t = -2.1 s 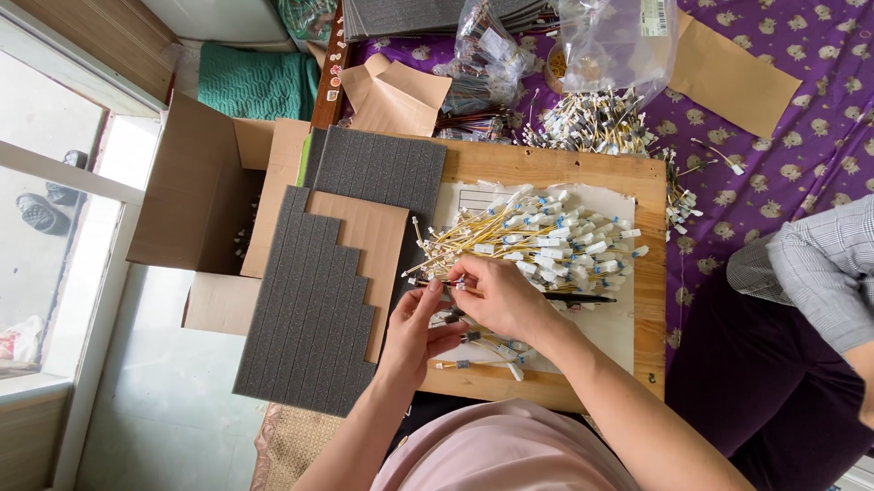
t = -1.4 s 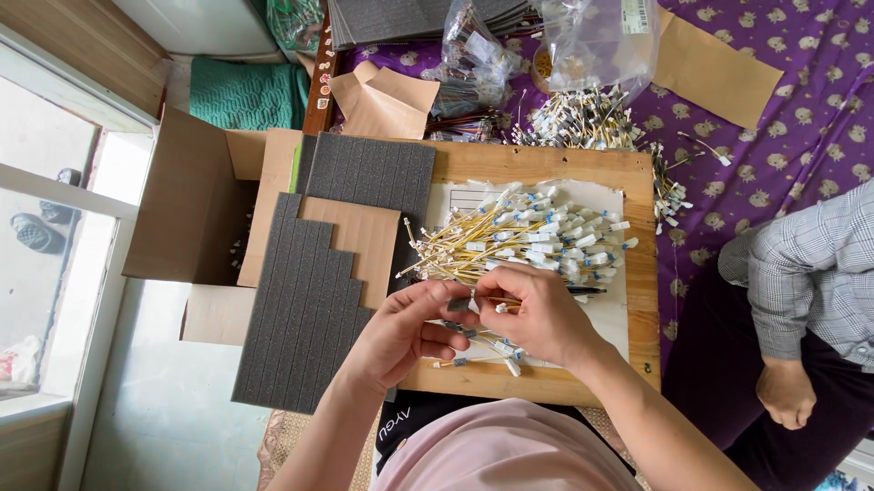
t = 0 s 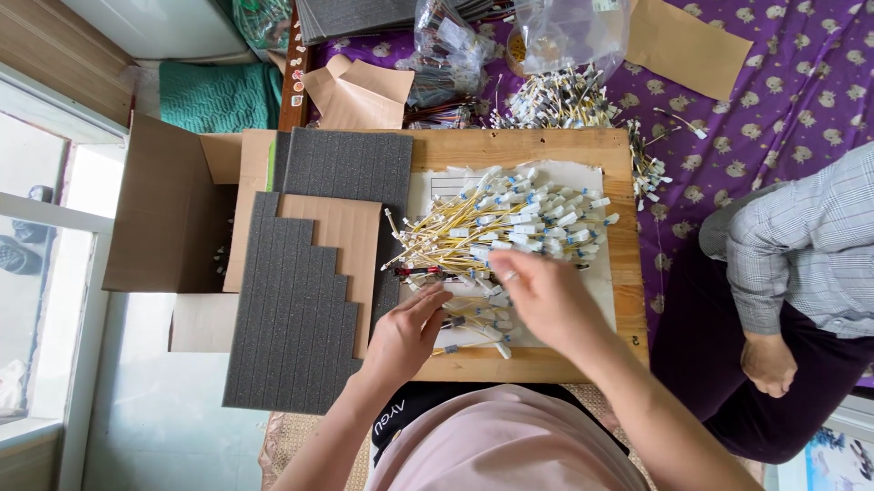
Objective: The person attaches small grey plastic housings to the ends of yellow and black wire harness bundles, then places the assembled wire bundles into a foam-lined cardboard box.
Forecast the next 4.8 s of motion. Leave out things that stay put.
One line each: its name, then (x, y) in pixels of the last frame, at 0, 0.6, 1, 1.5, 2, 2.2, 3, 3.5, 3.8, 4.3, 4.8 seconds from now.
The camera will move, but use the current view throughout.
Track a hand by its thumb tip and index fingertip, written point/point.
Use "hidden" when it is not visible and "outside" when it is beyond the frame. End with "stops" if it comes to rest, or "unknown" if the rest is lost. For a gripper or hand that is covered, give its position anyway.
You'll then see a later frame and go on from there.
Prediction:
yellow wire with white connectors: hidden (415, 270) (431, 270) (430, 270) (432, 268) (434, 267) (436, 269) (434, 266) (436, 261) (464, 281) (470, 295)
small grey foam strip: hidden hidden hidden (262, 208) (299, 209) (363, 264) (420, 282) (424, 278) (414, 271) (443, 288) (452, 286)
left hand: (442, 311)/(453, 296) (382, 266)/(380, 269) (274, 221)/(276, 194) (271, 218)/(269, 199) (291, 217)/(289, 222) (347, 271)/(335, 251) (413, 285)/(413, 290) (412, 265)/(425, 287) (384, 277)/(438, 302) (443, 299)/(445, 270) (415, 269)/(429, 237)
right hand: (503, 269)/(490, 264) (418, 274)/(411, 271) (428, 274)/(426, 272) (426, 277)/(423, 276) (432, 273)/(423, 270) (431, 272)/(421, 270) (433, 275)/(421, 272) (435, 268)/(424, 269) (429, 260)/(427, 266) (457, 283)/(457, 285) (465, 292)/(463, 294)

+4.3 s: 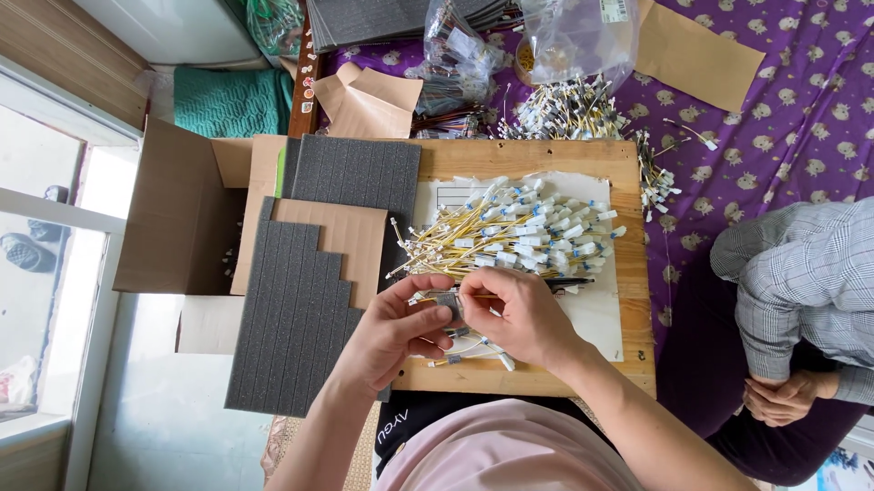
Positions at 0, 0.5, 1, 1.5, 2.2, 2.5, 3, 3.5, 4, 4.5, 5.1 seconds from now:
yellow wire with white connectors: (467, 296) (473, 311) (472, 314) (479, 316) (481, 323) hidden hidden hidden hidden hidden hidden
small grey foam strip: (447, 303) (455, 302) (451, 311) (462, 317) hidden hidden hidden hidden hidden hidden hidden
yellow wire with white connectors: hidden hidden hidden hidden hidden hidden (428, 266) (429, 285) (426, 283) (433, 284) (433, 283)
small grey foam strip: hidden hidden hidden hidden hidden hidden hidden hidden (307, 244) (320, 221) (411, 297)
left hand: (446, 314)/(449, 284) (418, 284)/(433, 251) (438, 301)/(430, 253) (470, 335)/(464, 261) (363, 261)/(376, 267) (402, 268)/(400, 268) (406, 267)/(411, 265) (314, 266)/(325, 242) (312, 265)/(316, 227) (331, 251)/(309, 231) (407, 310)/(406, 308)
right hand: (460, 299)/(460, 301) (468, 308)/(466, 310) (462, 317)/(464, 320) (473, 317)/(477, 329) (484, 321)/(473, 314) (486, 311)/(473, 306) (429, 267)/(418, 269) (428, 284)/(420, 284) (427, 286)/(420, 282) (430, 298)/(422, 291) (433, 289)/(419, 282)

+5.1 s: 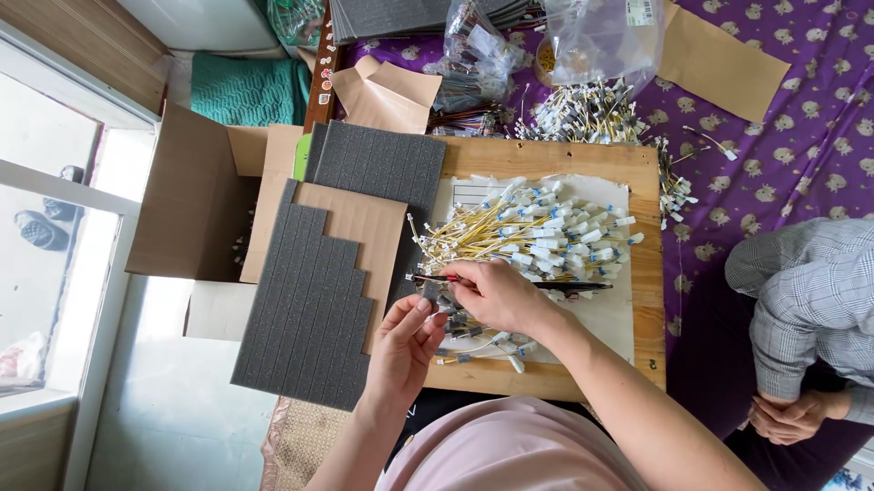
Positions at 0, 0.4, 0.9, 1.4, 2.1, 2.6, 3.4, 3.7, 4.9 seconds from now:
yellow wire with white connectors: (453, 280) (455, 278) (456, 280) (467, 285) (484, 303) (483, 296) (483, 318) (495, 331) hidden
small grey foam strip: (429, 292) (433, 289) (448, 291) (440, 279) (464, 302) (467, 308) (474, 319) hidden hidden
left hand: (425, 305)/(423, 303) (429, 297)/(427, 298) (441, 274)/(438, 288) (401, 274)/(449, 286) (474, 308)/(467, 283) (453, 299)/(458, 278) (468, 314)/(479, 300) (415, 221)/(417, 206) (369, 255)/(371, 257)
right hand: (454, 285)/(439, 278) (455, 283)/(440, 276) (457, 289)/(441, 275) (462, 291)/(456, 295) (489, 309)/(478, 310) (489, 315)/(477, 316) (487, 328)/(484, 330) (498, 334)/(490, 325) (446, 285)/(442, 268)

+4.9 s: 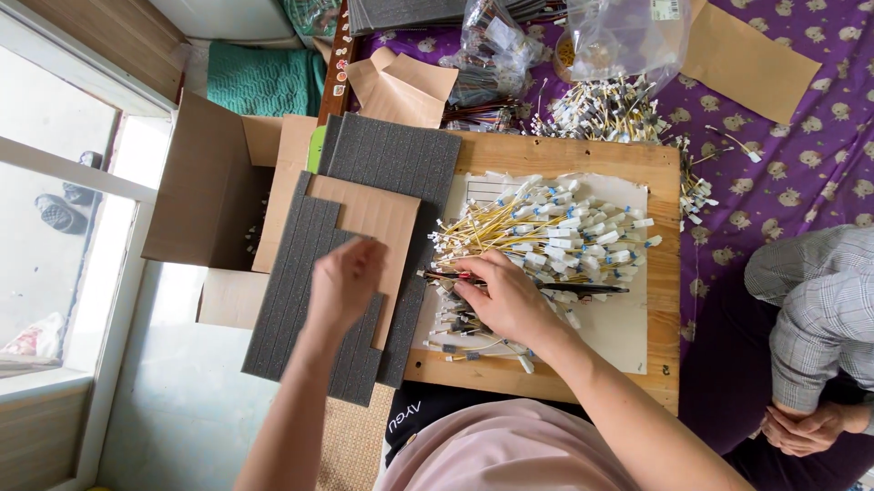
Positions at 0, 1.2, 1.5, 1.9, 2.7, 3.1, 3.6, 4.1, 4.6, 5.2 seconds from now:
yellow wire with white connectors: (464, 277) (468, 280) (469, 276) (469, 277) (472, 272) (494, 293) (497, 301) (499, 314) (478, 330) hidden
small grey foam strip: hidden (370, 255) (416, 288) (453, 287) (455, 281) (469, 288) (477, 297) (482, 313) hidden hidden
left hand: (384, 252)/(385, 253) (370, 276)/(356, 260) (408, 308)/(395, 274) (447, 297)/(445, 298) (443, 295)/(463, 327) (425, 266)/(472, 282) (460, 290)/(472, 279) (479, 334)/(479, 274) (471, 325)/(471, 311) (295, 202)/(305, 165)
right hand: (460, 284)/(456, 267) (468, 289)/(460, 276) (464, 284)/(454, 278) (470, 284)/(457, 277) (468, 274)/(464, 279) (490, 298)/(491, 308) (499, 307)/(496, 317) (494, 314)/(502, 330) (502, 256)/(505, 274) (481, 218)/(474, 231)

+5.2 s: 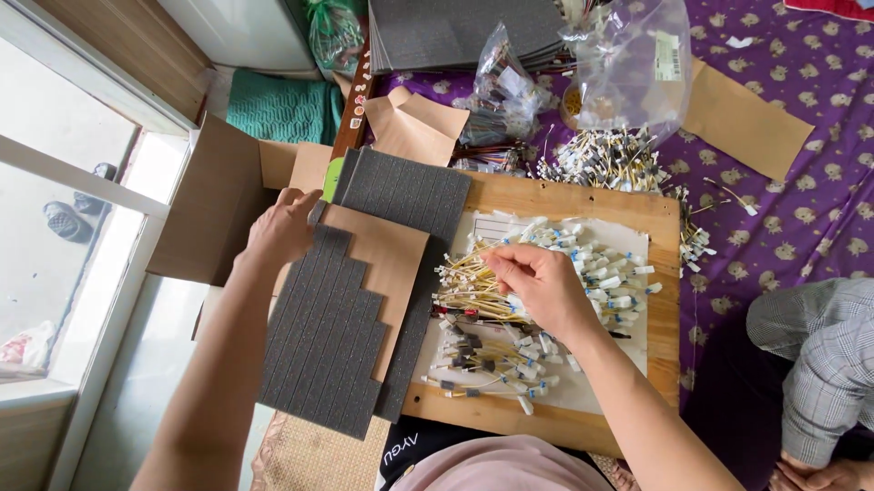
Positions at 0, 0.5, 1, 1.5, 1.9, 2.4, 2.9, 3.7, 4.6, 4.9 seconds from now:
yellow wire with white connectors: (497, 263) (498, 286) (457, 305) (473, 310) (474, 311) (475, 311) (475, 312) (501, 329) (513, 349) (512, 365)
small grey foam strip: (317, 213) (324, 214) (333, 207) (434, 317) (457, 317) (463, 321) (466, 322) (485, 323) (504, 353) (501, 371)
left hand: (309, 229)/(321, 195) (321, 227)/(316, 211) (330, 221)/(318, 218) (428, 331)/(424, 323) (451, 330)/(445, 329) (457, 331)/(448, 335) (460, 309)/(454, 325) (440, 294)/(475, 312) (484, 353)/(481, 295) (495, 379)/(491, 313)
right hand: (491, 258)/(483, 270) (487, 287)/(476, 284) (456, 308)/(442, 301) (470, 315)/(456, 301) (473, 317)/(456, 307) (475, 317)/(459, 307) (477, 321)/(458, 303) (499, 337)/(492, 332) (503, 354)/(505, 356) (498, 366)/(500, 370)

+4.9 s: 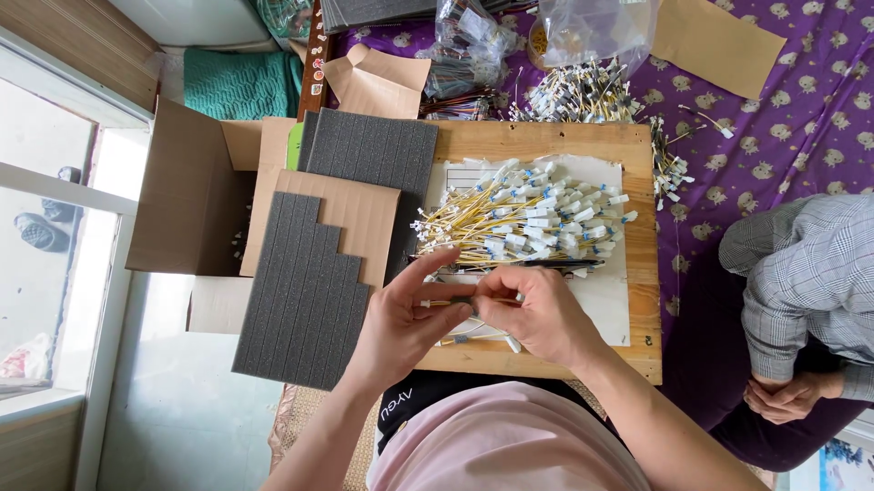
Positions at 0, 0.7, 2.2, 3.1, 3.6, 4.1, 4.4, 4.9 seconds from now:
small bunch of yellow wires: hidden hidden (445, 242) (454, 250) (455, 249) (454, 247) (477, 238) (485, 250)
small grey foam strip: hidden hidden (357, 231) (431, 273) (434, 270) (423, 267) (437, 260) (439, 264)
left hand: (468, 318)/(457, 255) (378, 280)/(385, 273) (366, 241)/(348, 240) (424, 285)/(421, 285) (429, 263)/(424, 274) (420, 278)/(452, 305) (399, 258)/(453, 277) (450, 280)/(441, 239)
right hand: (470, 305)/(473, 309) (464, 216)/(462, 220) (418, 259)/(423, 250) (441, 266)/(435, 255) (442, 264)/(434, 255) (435, 260)/(438, 262) (450, 267)/(449, 261) (450, 267)/(448, 262)

